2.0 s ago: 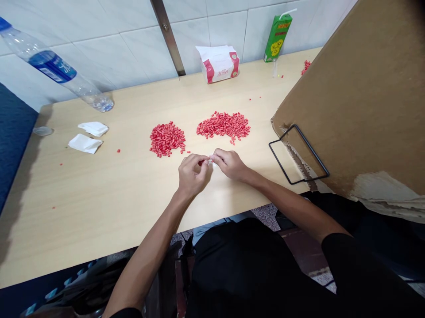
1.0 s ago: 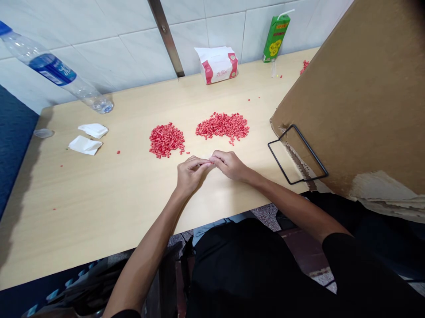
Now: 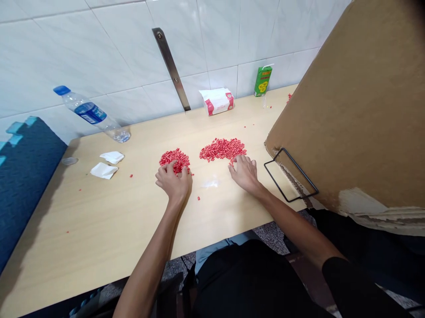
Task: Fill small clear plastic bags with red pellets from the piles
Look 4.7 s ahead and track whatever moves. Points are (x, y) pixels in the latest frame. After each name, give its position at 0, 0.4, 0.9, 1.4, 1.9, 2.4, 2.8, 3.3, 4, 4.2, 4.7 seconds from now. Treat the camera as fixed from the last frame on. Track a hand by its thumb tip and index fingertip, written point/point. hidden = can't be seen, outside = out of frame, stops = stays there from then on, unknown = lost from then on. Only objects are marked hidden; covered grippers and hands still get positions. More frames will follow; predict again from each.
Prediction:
left hand: (185, 167)/(181, 164) (193, 196)/(193, 188) (198, 197)/(198, 196) (192, 176)/(193, 174) (190, 176)/(191, 177) (188, 178)/(188, 176) (188, 177)/(189, 175) (179, 169)/(178, 167) (214, 199)/(207, 169) (217, 189)/(209, 166) (213, 171)/(206, 160)
right hand: (231, 166)/(234, 163) (232, 163)/(232, 164) (231, 164)/(228, 162) (231, 165)/(227, 163) (228, 167)/(225, 168) (226, 169)/(225, 163) (227, 169)/(226, 162) (229, 167)/(229, 168) (225, 166)/(228, 163) (222, 164)/(226, 160) (211, 159)/(215, 154)

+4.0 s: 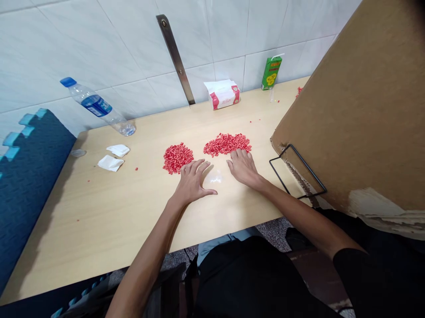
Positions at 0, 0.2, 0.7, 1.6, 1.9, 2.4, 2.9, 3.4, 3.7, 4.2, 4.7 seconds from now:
left hand: (217, 194)/(210, 164) (220, 184)/(212, 161) (217, 166)/(210, 155) (205, 168)/(208, 164) (207, 167)/(208, 164) (215, 179)/(213, 176) (211, 171)/(210, 174) (208, 169)/(210, 168) (208, 171)/(210, 166) stops
right hand: (228, 161)/(232, 158) (226, 159)/(229, 155) (215, 154)/(219, 149) (220, 152)/(221, 152) (226, 145)/(225, 146) (229, 147)/(224, 149) (224, 155)/(227, 153) (225, 154)/(226, 154) (224, 155)/(223, 151) (223, 154)/(223, 154) (217, 164)/(217, 163)

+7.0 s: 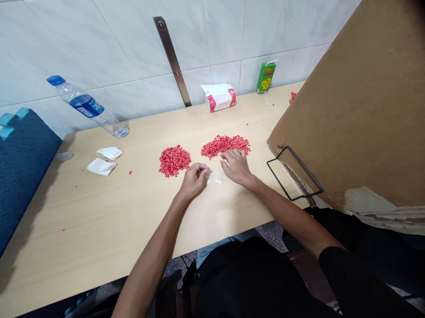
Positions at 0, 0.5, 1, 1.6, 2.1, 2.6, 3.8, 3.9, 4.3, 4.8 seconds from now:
left hand: (207, 170)/(208, 172) (207, 171)/(208, 172) (205, 168)/(205, 170) (207, 168)/(207, 170) (208, 169)/(209, 171) (210, 169)/(210, 170) (210, 170)/(211, 170) (211, 170)/(211, 171) (211, 170)/(211, 170) (181, 160)/(179, 158)
right hand: (221, 161)/(220, 159) (222, 155)/(221, 156) (219, 157)/(219, 159) (214, 166)/(215, 165) (213, 167)/(214, 167) (213, 167)/(215, 166) (212, 168)/(214, 168) (212, 168)/(214, 168) (212, 169)/(213, 165) (231, 158)/(229, 157)

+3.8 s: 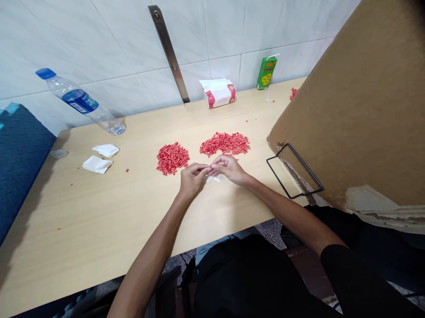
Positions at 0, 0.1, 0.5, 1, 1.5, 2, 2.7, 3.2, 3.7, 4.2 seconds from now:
left hand: (209, 169)/(209, 168) (209, 168)/(210, 169) (210, 168)/(210, 168) (179, 158)/(177, 155) (206, 177)/(208, 174) (216, 181)/(216, 178) (213, 175)/(213, 176) (213, 175)/(214, 171) (209, 172)/(209, 167) (210, 172)/(211, 165)
right hand: (211, 166)/(212, 166) (211, 167)/(212, 166) (211, 167)/(211, 163) (230, 156)/(228, 154) (229, 161)/(230, 163) (226, 150)/(228, 152) (219, 155)/(221, 156) (217, 157)/(219, 156) (217, 166)/(217, 164) (215, 173)/(209, 172)

